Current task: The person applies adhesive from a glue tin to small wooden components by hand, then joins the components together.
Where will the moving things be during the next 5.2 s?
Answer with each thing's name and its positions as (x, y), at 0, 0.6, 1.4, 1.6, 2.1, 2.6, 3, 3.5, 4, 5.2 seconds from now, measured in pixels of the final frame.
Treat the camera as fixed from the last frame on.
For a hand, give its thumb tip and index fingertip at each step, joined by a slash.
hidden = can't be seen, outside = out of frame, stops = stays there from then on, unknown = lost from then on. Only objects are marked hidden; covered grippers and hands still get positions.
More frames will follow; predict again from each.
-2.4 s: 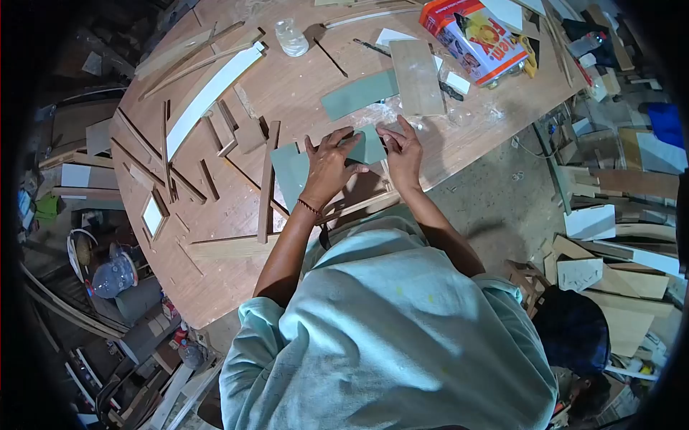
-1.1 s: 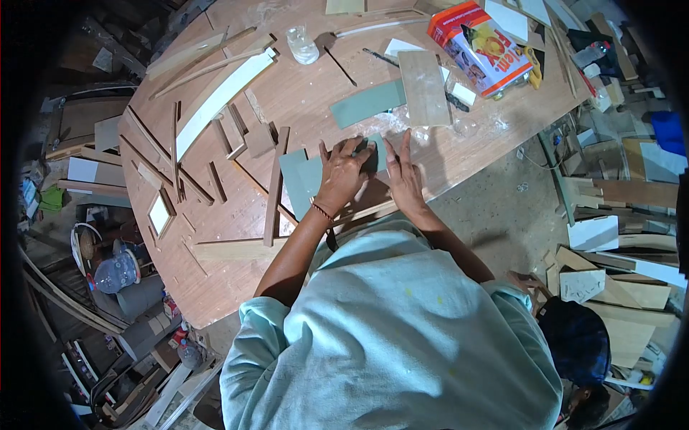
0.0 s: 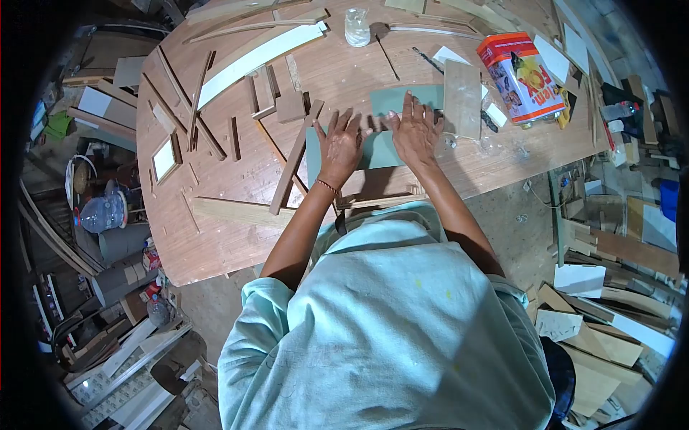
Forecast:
small wooden frame with green laminate top: (376, 161) (372, 159) (360, 162) (359, 162) (362, 162) (352, 130) (373, 120) (392, 119) (394, 141) (388, 151)
left hand: (369, 133)/(359, 116) (365, 132)/(354, 118) (343, 131)/(337, 129) (343, 140)/(337, 134) (338, 153)/(335, 156) (329, 145)/(314, 130) (330, 140)/(317, 127) (331, 141)/(323, 134) (337, 152)/(327, 139) (369, 130)/(347, 117)
right hand: (392, 116)/(411, 96) (379, 118)/(400, 93) (361, 118)/(374, 89) (353, 123)/(365, 95) (385, 119)/(398, 101) (411, 85)/(428, 56) (443, 80)/(450, 51) (455, 77)/(453, 51) (436, 86)/(434, 67) (370, 114)/(375, 83)

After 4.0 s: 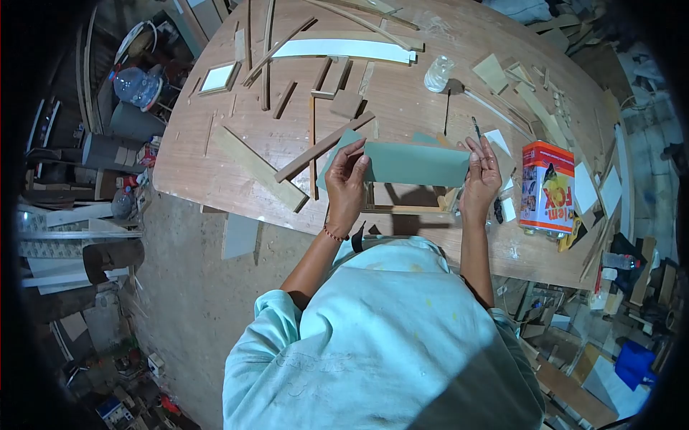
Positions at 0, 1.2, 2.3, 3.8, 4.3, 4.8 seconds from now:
small wooden frame with green laminate top: (415, 172) (401, 184) (397, 181) (404, 183) stops
green laminate sheet with grey back: (335, 159) (335, 159) (335, 159) (342, 152) (333, 120) (444, 116)
left hand: (365, 156)/(363, 142) (398, 159)/(387, 138) (398, 152)/(378, 133) (338, 166)/(325, 149) (327, 126)/(328, 125) (421, 136)/(420, 120)
right hand: (473, 152)/(480, 137) (406, 146)/(425, 125) (410, 156)/(420, 135) (350, 162)/(346, 139) (351, 129)/(373, 106) (436, 152)/(483, 146)

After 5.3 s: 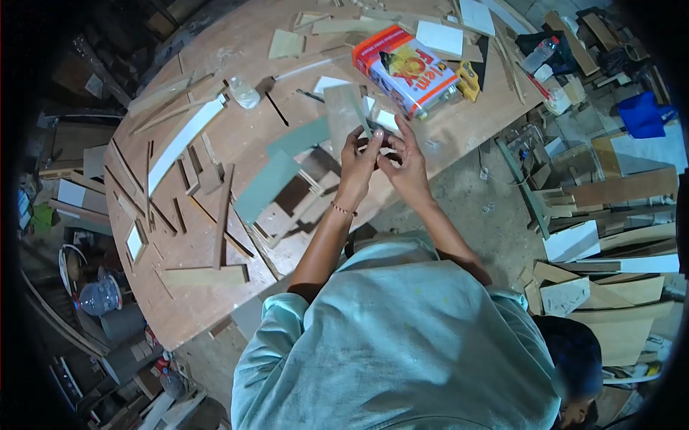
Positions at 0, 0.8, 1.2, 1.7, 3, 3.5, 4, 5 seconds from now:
green laminate sheet with grey back: (364, 138) (404, 141) (419, 144) (430, 149) (434, 144) (432, 147) (433, 146) (439, 149)
left hand: (378, 133)/(365, 129) (393, 134)/(410, 141) (404, 141)/(421, 141) (415, 148)/(431, 143) (420, 143)/(439, 140) (418, 146)/(438, 143) (419, 144)/(437, 141) (429, 145)/(441, 144)
right hand: (378, 157)/(399, 117) (420, 145)/(424, 129) (425, 140)/(423, 127) (431, 135)/(421, 118) (422, 130)/(418, 125) (427, 131)/(424, 128) (428, 132)/(416, 122) (460, 104)/(444, 95)

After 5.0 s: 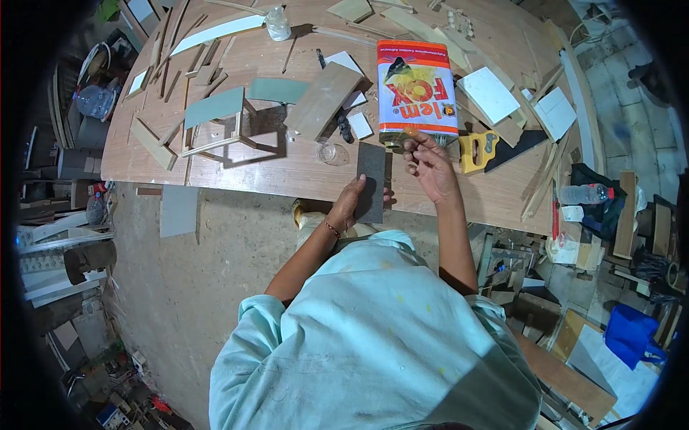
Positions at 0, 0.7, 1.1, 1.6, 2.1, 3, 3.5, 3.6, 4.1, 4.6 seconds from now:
green laminate sheet with grey back: (370, 183) (372, 186) (354, 181) (267, 181) (206, 230) (233, 247) (239, 260) (239, 261) (243, 260) (239, 246)
left hand: (363, 172)/(382, 182) (368, 183)/(373, 181) (348, 177)/(353, 172) (256, 161)/(254, 144) (187, 207)/(187, 181) (224, 219)/(219, 187) (229, 234)/(224, 204) (230, 234)/(226, 204) (235, 234)/(228, 205) (231, 219)/(228, 195)
right hand: (418, 153)/(410, 134) (401, 167)/(392, 155) (386, 159)/(376, 143) (304, 148)/(281, 124) (244, 150)/(196, 153) (248, 144)/(216, 164) (245, 158)/(219, 181) (247, 163)/(221, 187) (246, 165)/(217, 189) (258, 156)/(232, 178)

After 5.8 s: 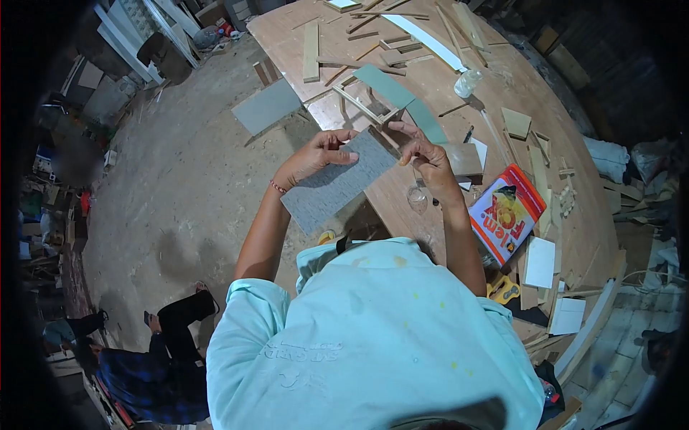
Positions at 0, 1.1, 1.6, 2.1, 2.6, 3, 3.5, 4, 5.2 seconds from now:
green laminate sheet with grey back: (339, 178) (347, 189) (352, 179) (355, 177) (351, 172) (351, 169) (354, 167) (367, 163) (356, 162)
left hand: (359, 160)/(368, 144) (367, 173)/(376, 160) (361, 161)/(366, 150) (359, 147)/(360, 139) (351, 143)/(353, 132) (351, 142)/(349, 130) (352, 139)/(350, 124) (367, 132)/(363, 119) (355, 135)/(354, 124)
right hand: (416, 165)/(399, 159) (406, 145)/(379, 139) (416, 154)/(389, 131) (412, 153)/(379, 120) (408, 146)/(387, 123) (409, 145)/(377, 128) (407, 139)/(385, 117) (419, 145)/(396, 129) (411, 156)/(379, 138)

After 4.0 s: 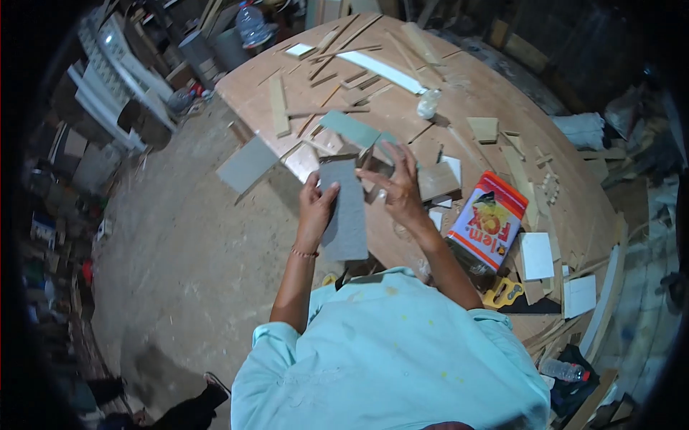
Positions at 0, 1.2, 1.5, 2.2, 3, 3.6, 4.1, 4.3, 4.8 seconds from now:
green laminate sheet with grey back: (343, 209) (334, 210) (334, 210) (330, 207) (335, 209) (332, 204) (333, 202) (328, 202) (329, 206)
left hand: (337, 182)/(332, 170) (328, 186)/(325, 175) (327, 186)/(324, 177) (322, 183)/(320, 174) (334, 183)/(331, 174) (326, 180)/(325, 173) stops
right hand: (386, 182)/(361, 173) (382, 193)/(349, 184) (383, 202)/(353, 194) (378, 202)/(347, 194) (376, 188)/(350, 177) (376, 203)/(346, 187) (379, 205)/(344, 190) (376, 202)/(338, 191) (391, 202)/(352, 198)

